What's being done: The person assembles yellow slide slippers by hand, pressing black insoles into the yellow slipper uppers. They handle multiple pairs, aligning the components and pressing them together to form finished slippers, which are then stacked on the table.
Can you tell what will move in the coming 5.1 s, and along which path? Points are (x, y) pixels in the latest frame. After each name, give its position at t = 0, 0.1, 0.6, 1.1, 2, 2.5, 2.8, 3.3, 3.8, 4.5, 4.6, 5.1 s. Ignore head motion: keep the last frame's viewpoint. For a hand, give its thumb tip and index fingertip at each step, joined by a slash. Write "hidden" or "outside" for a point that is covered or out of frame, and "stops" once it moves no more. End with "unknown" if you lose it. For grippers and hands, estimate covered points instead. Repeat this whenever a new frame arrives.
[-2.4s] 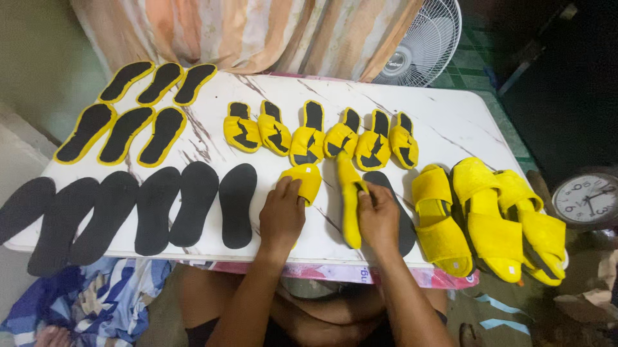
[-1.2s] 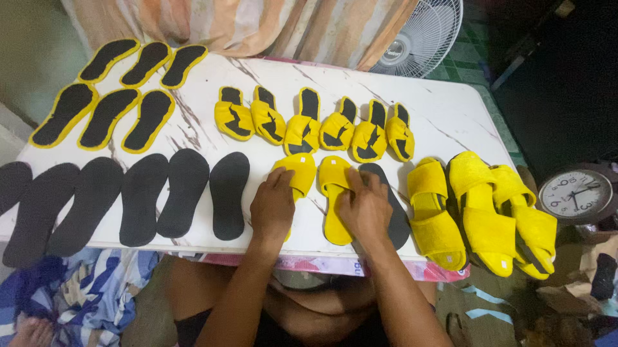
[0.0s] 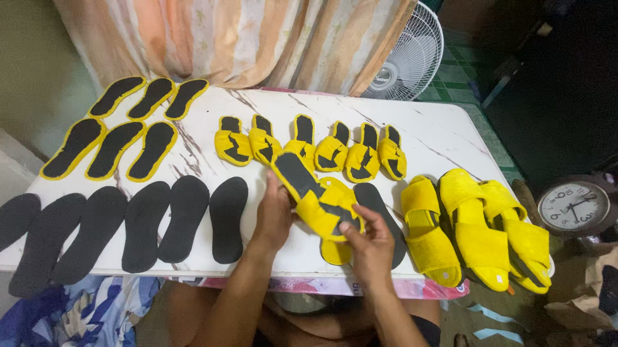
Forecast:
yellow slide slipper: (315, 198) (313, 200) (310, 202) (299, 214) (305, 201) (312, 195) (306, 192) (305, 198) stops
black ridged rubber sole: (382, 220) (382, 220) (382, 220) (377, 208) (391, 201) (365, 199) (324, 205) stops
left hand: (271, 171)/(311, 180) (270, 166)/(308, 166) (307, 164)/(316, 151) (301, 174)/(314, 160) (287, 136)/(326, 154) (295, 135)/(333, 148) (294, 133)/(333, 145) (303, 136)/(342, 148) (304, 139)/(345, 151) (302, 139)/(346, 152) (300, 138)/(347, 151) (332, 163)/(338, 160)
right hand: (342, 225)/(353, 207) (337, 234)/(348, 217) (336, 248)/(348, 224) (363, 224)/(377, 203) (415, 202)/(387, 174) (382, 196)/(385, 175) (344, 208)/(350, 182) (334, 209)/(340, 183) stops

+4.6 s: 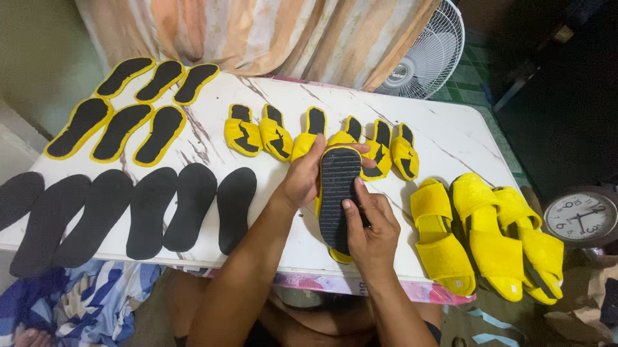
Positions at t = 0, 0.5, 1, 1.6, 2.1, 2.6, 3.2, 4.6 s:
yellow slide slipper: (321, 196) (322, 197) (330, 188) (368, 133) (332, 140) (322, 150) (312, 171) (318, 168)
black ridged rubber sole: (339, 200) (339, 201) (341, 191) (368, 153) (341, 173) (329, 179) (323, 185) (329, 185)
left hand: (317, 132)/(365, 149) (349, 160)/(355, 157) (338, 142)/(346, 142) (312, 153)/(309, 131) (317, 148)/(327, 137) (329, 159)/(334, 138) (309, 141)/(325, 140) (320, 150)/(338, 140)
right hand: (345, 204)/(357, 180) (345, 204)/(355, 180) (346, 210)/(386, 164) (406, 164)/(436, 138) (362, 149)/(365, 129) (337, 169)/(354, 135) (333, 169)/(346, 150) (337, 173)/(353, 160)

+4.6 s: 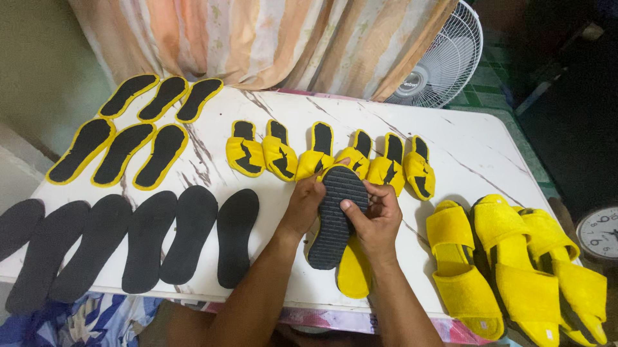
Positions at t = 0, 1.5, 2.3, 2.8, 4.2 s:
yellow slide slipper: (323, 198) (358, 181) (350, 197) (350, 203) (351, 169)
black ridged rubber sole: (336, 217) (333, 204) (327, 210) (328, 213) (347, 172)
left hand: (325, 180)/(346, 166) (322, 149)/(337, 159) (324, 153)/(338, 162) (329, 158)/(339, 169) (347, 179)/(354, 175)
right hand: (346, 203)/(363, 188) (371, 187)/(374, 163) (350, 209)/(350, 180) (351, 212)/(350, 180) (372, 187)/(364, 187)

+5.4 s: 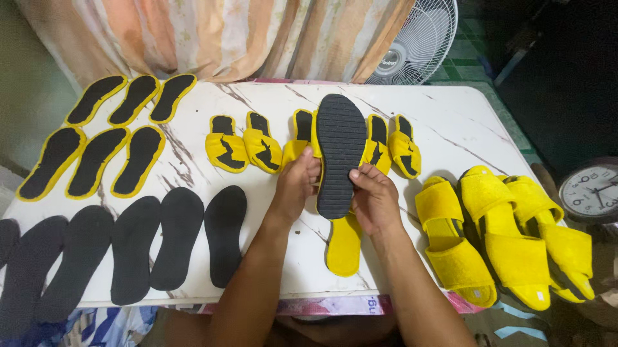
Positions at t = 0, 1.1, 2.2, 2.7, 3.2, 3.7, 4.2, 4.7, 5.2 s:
yellow slide slipper: (340, 154) (346, 146) (343, 130) (348, 133) (329, 159) (340, 173) (339, 194) (339, 202) (335, 199)
black ridged rubber sole: (340, 156) (344, 147) (343, 130) (348, 133) (329, 162) (336, 187) (338, 203) (337, 214) (335, 208)
left hand: (310, 149)/(332, 159) (337, 170)/(341, 171) (337, 185)/(338, 173) (342, 190)/(343, 176) (321, 161)/(311, 131) (326, 159)/(336, 157) (328, 162)/(334, 159) (330, 163)/(335, 167) (321, 157)/(326, 161)
right hand: (354, 173)/(353, 167) (359, 162)/(361, 159) (349, 186)/(347, 175) (352, 184)/(352, 178) (351, 188)/(358, 165) (349, 173)/(345, 160) (347, 180)/(342, 172) (345, 174)/(344, 177) (349, 172)/(344, 167)

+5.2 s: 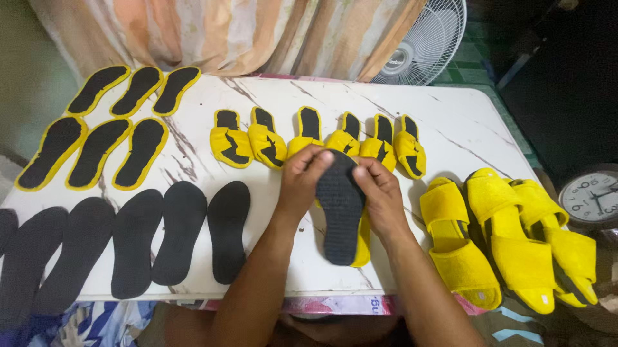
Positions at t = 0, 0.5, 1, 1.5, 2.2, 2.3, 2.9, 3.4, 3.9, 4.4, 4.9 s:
yellow slide slipper: (341, 198) (363, 168) (338, 183) (344, 200) (349, 201) (349, 200) (345, 174) (347, 173) (377, 146) (360, 156) (310, 124)
black ridged rubber sole: (341, 207) (348, 169) hidden hidden hidden hidden hidden hidden hidden hidden hidden
left hand: (328, 155)/(333, 160) (317, 145)/(316, 133) (326, 153)/(332, 140) (331, 154)/(347, 159) (339, 158)/(344, 166) (335, 159)/(346, 158) (344, 167)/(347, 151) (347, 172)/(349, 152) (352, 187)/(356, 178) (344, 175)/(355, 158) (260, 139)/(314, 131)
right hand: (356, 172)/(350, 167) (349, 187)/(365, 161) (349, 187)/(358, 164) (363, 163)/(359, 166) (354, 142)/(351, 148) (357, 136)/(355, 143) (351, 157)/(360, 124) (351, 154)/(363, 131) (410, 102)/(410, 98) (404, 110)/(391, 100) (344, 216)/(342, 180)

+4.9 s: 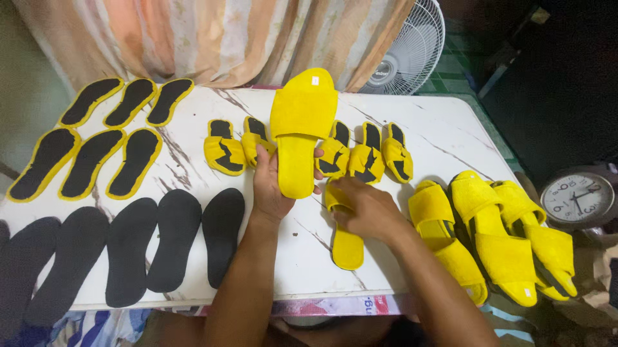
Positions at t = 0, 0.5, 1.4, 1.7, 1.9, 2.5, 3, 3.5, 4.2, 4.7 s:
yellow slide slipper: (301, 131) (301, 132) (305, 128) (321, 135) (328, 136) (353, 137) (539, 187) (516, 204) (523, 201) (523, 201)
yellow slide slipper: (348, 227) (348, 246) (341, 192) (343, 194) (347, 188) (379, 194) (573, 247) (553, 244) (558, 246) (558, 246)
left hand: (254, 146)/(306, 138) (260, 147)/(304, 138) (292, 160)/(303, 140) (308, 166)/(314, 142) (318, 171)/(322, 145) (348, 179)/(344, 147) (535, 226)/(528, 175) (522, 230)/(508, 183) (396, 176)/(392, 135) (365, 191)/(369, 156)
right hand: (336, 218)/(334, 184) (345, 226)/(344, 194) (357, 181)/(357, 186) (355, 176)/(355, 182) (360, 166)/(363, 175) (389, 187)/(404, 172) (589, 234)/(600, 215) (562, 231)/(582, 213) (414, 168)/(446, 131) (370, 160)/(395, 145)

